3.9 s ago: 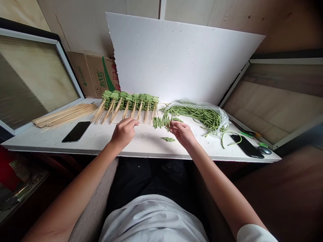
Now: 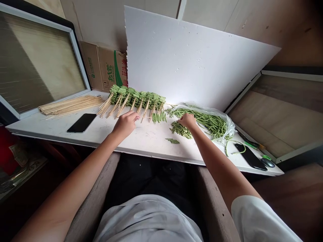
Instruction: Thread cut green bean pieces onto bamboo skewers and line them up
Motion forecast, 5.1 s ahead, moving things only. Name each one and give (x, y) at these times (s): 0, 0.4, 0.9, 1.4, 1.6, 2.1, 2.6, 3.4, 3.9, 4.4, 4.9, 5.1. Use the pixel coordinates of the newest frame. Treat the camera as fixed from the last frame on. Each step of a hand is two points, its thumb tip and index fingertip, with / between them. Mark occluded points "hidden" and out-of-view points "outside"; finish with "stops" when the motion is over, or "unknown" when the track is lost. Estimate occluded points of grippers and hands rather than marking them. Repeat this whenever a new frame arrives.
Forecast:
bamboo skewer threaded with green bean pieces: (154, 118) (154, 118) (156, 120) (160, 120) (161, 121) (162, 122) (162, 122) stops
cut green bean piece: hidden (172, 141) (170, 138) (176, 126) (178, 124) (178, 124) (177, 125) stops
left hand: (131, 119)/(139, 120) (132, 119)/(139, 120) (134, 120)/(141, 122) (135, 121)/(144, 122) (135, 122)/(145, 122) (136, 122)/(145, 123) stops

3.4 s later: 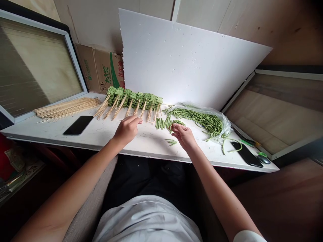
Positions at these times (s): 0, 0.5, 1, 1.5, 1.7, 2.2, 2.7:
bamboo skewer threaded with green bean pieces: (158, 123) (158, 124) (159, 125) (159, 126) (159, 125) (160, 123) (165, 123)
left hand: (132, 123)/(142, 125) (132, 124)/(142, 125) (132, 125)/(143, 126) (133, 125)/(143, 126) (133, 125)/(143, 126) (136, 125)/(145, 126) (143, 130)/(144, 133)

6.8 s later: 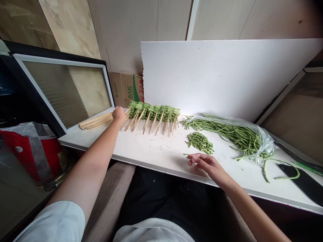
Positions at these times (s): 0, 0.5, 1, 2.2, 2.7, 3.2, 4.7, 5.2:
left hand: (125, 115)/(124, 113) (126, 112)/(124, 114) (126, 112)/(125, 116) (130, 119)/(129, 118) unknown

